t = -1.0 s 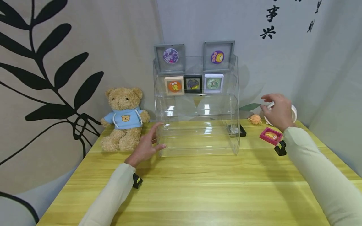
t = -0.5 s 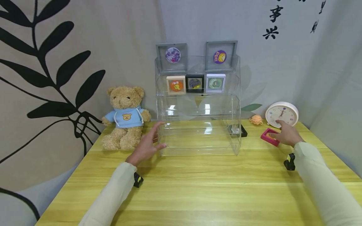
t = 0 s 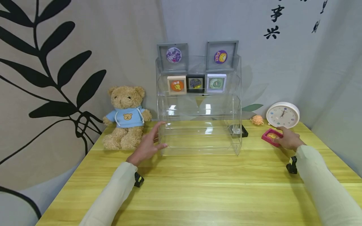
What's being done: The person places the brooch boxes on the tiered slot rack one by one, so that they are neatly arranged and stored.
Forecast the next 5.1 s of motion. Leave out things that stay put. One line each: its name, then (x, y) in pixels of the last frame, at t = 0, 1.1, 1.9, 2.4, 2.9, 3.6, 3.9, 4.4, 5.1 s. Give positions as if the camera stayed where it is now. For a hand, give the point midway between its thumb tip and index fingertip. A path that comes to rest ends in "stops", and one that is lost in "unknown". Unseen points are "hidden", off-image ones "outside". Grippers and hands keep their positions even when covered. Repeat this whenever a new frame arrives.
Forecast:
pink brooch box: (273, 137) (270, 135) (264, 128) (259, 128) (242, 121) (212, 112) (201, 106) (191, 99) (184, 106)
right hand: (272, 134) (267, 132) (261, 126) (256, 125) (239, 119) (210, 109) (198, 103) (188, 95) (182, 102)

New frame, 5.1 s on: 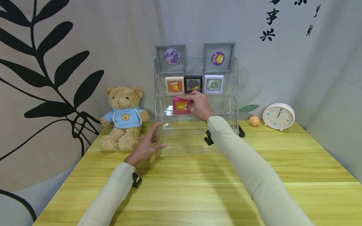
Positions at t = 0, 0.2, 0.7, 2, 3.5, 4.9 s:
black brooch box with white badge: (240, 132) (240, 132) hidden (233, 130) (253, 124) hidden
right hand: (180, 102) (180, 102) (196, 100) (231, 130) (251, 120) unknown

